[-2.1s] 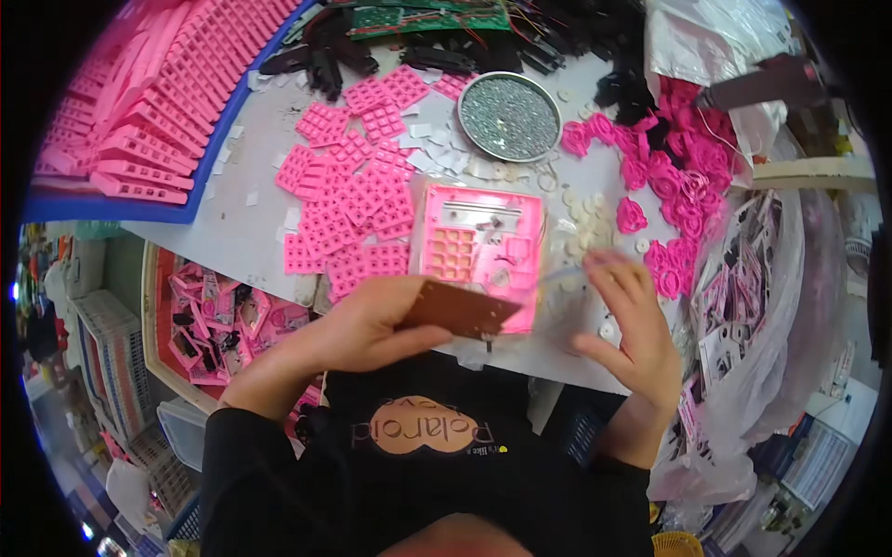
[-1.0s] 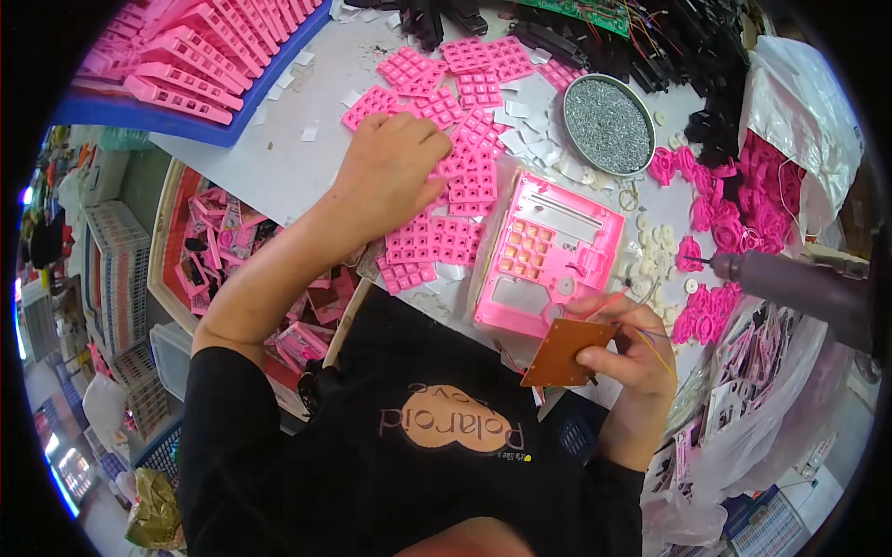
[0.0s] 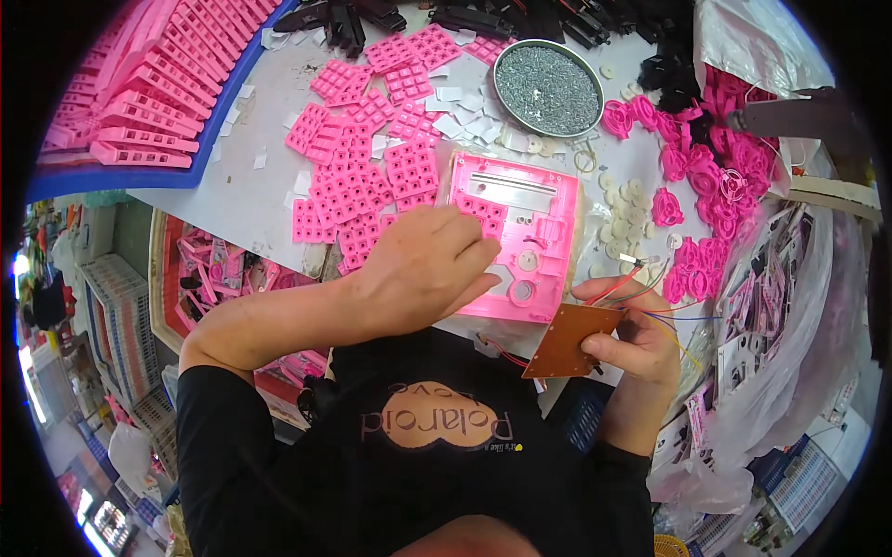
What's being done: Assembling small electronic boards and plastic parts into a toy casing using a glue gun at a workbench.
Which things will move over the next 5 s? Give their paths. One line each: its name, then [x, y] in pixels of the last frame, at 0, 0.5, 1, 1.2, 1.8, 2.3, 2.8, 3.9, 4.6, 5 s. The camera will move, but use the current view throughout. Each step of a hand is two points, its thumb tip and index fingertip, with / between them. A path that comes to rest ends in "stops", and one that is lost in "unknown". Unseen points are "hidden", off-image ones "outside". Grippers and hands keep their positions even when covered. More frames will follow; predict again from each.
brown circuit board with wires: [570, 343] [561, 338] [558, 300] [555, 290] [551, 294] [521, 260] [489, 230] stops
gray electric screwdriver: [794, 117] [794, 117] [794, 117] [794, 117] [794, 117] [794, 117] [794, 117] [797, 143] [731, 344] [694, 357]
left hand: [481, 281]/[495, 244] [497, 329]/[507, 224] [460, 325]/[491, 241] [465, 329]/[491, 265] [460, 330]/[497, 249] [434, 269]/[443, 185] [441, 295]/[462, 249] [567, 100]/[554, 86] [496, 286]/[497, 278] [495, 297]/[495, 286]
right hand: [586, 349]/[583, 303] [577, 343]/[579, 305] [574, 309]/[566, 253] [572, 296]/[566, 235] [567, 301]/[562, 239] [540, 259]/[536, 208] [509, 228]/[510, 183] [751, 125]/[740, 90] [660, 380]/[704, 294] [604, 386]/[636, 303]

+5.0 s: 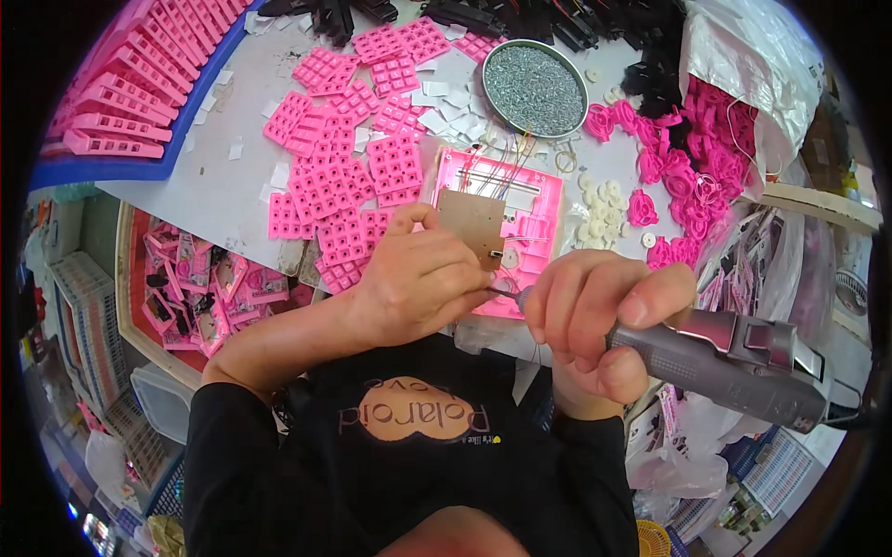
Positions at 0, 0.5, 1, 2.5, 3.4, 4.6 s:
gray electric screwdriver: [697, 358] [643, 245] [692, 305] [673, 303] [591, 193] [812, 162]
left hand: [479, 295]/[481, 284] [454, 267]/[447, 261] [483, 266]/[486, 254] [451, 275]/[452, 266] [409, 304]/[410, 285] [446, 281]/[444, 267]
right hand: [605, 383]/[638, 308] [520, 208]/[547, 188] [613, 332]/[624, 243] [553, 332]/[548, 253] [422, 207]/[439, 178] [468, 264]/[479, 256]

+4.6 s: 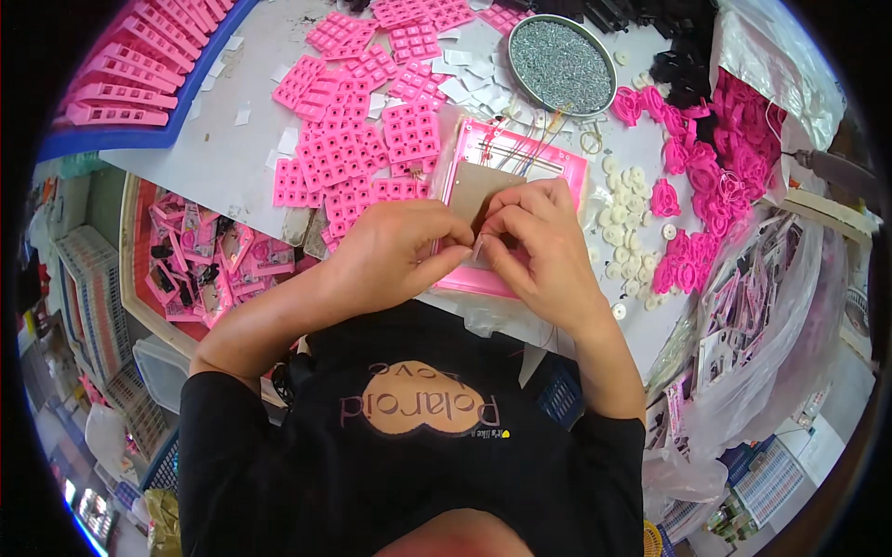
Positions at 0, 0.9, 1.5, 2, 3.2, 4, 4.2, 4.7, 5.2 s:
left hand: [460, 258]/[460, 243] [449, 258]/[451, 245] [449, 258]/[447, 248] [463, 259]/[462, 253] [470, 244]/[474, 227] [422, 211]/[427, 165] [403, 242]/[401, 221] [447, 231]/[456, 220] [476, 257]/[481, 249]
right hand: [485, 242]/[497, 234] [490, 249]/[502, 237] [491, 246]/[503, 239] [487, 259]/[490, 245] [481, 270]/[481, 253] [484, 291]/[473, 266] [478, 278]/[469, 242] [477, 312]/[474, 260] [528, 278]/[537, 244]

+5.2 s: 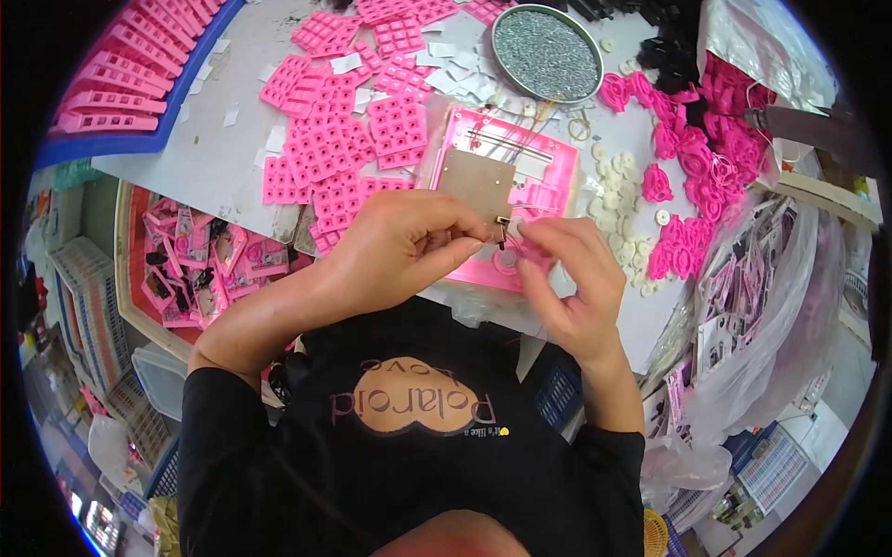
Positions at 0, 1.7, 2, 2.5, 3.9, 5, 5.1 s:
left hand: [465, 247]/[471, 238] [480, 244]/[500, 227] [489, 114]/[485, 96] [510, 152]/[518, 140] [506, 194]/[510, 187] [515, 157]/[512, 152] [506, 154]/[501, 150]
right hand: [519, 266]/[527, 231] [519, 146]/[542, 154] [515, 151]/[524, 152] [550, 192]/[541, 164] [531, 211]/[540, 209] [543, 186]/[549, 166] [541, 188]/[544, 173]

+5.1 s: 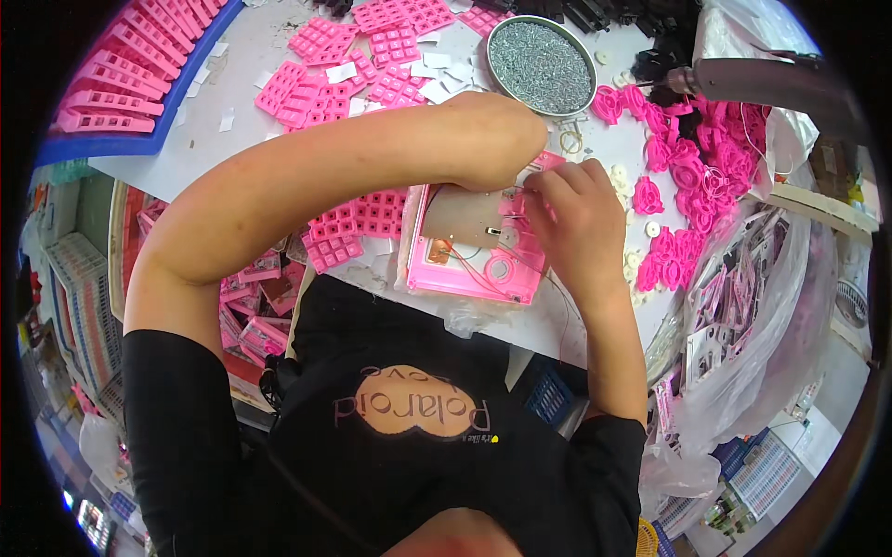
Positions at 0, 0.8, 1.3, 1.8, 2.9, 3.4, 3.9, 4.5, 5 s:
black plastic module: hidden hidden hidden hidden hidden hidden [660, 74] [557, 224] [514, 209]
left hand: [498, 167]/[493, 162] [500, 170]/[492, 166] [501, 172]/[493, 167] [499, 177]/[493, 168] [473, 169]/[471, 156] [481, 187]/[478, 175] [456, 183]/[464, 174] [455, 158]/[455, 149] [454, 169]/[455, 160]
right hand: [531, 201]/[535, 187] [522, 201]/[532, 195] [520, 230]/[518, 210] [515, 229]/[511, 191] [506, 172]/[511, 158] [532, 206]/[530, 157] [645, 95]/[654, 82] [615, 222]/[602, 198] [513, 251]/[534, 197]

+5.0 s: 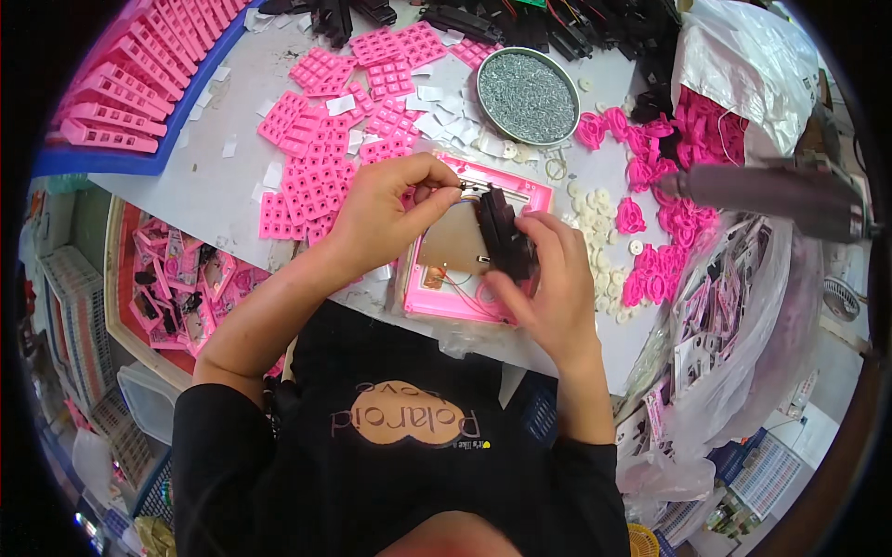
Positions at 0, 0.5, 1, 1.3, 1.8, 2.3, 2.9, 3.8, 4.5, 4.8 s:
gray electric screwdriver: [769, 192] [769, 192] [769, 192] [769, 192] [769, 192] [769, 192] [740, 149] [691, 304] [636, 291] [625, 311]
black plastic module: [503, 234] [480, 231] [480, 233] [481, 235] [466, 238] [470, 235] [470, 235] [475, 237] stops
left hand: [447, 198]/[448, 189] [459, 221]/[463, 209] [458, 214]/[456, 203] [452, 217]/[453, 207] [460, 213]/[456, 202] [475, 164]/[468, 160] [552, 115]/[533, 106] [454, 259]/[460, 211] [450, 268]/[455, 223] [451, 268]/[456, 228]
right hand: [503, 274]/[521, 223] [502, 252]/[501, 202] [505, 249]/[499, 202] [505, 248]/[493, 206] [497, 258]/[481, 219] [656, 197]/[690, 172] [714, 141]/[712, 87] [607, 299]/[645, 230] [519, 266]/[547, 217] [477, 258]/[503, 234]

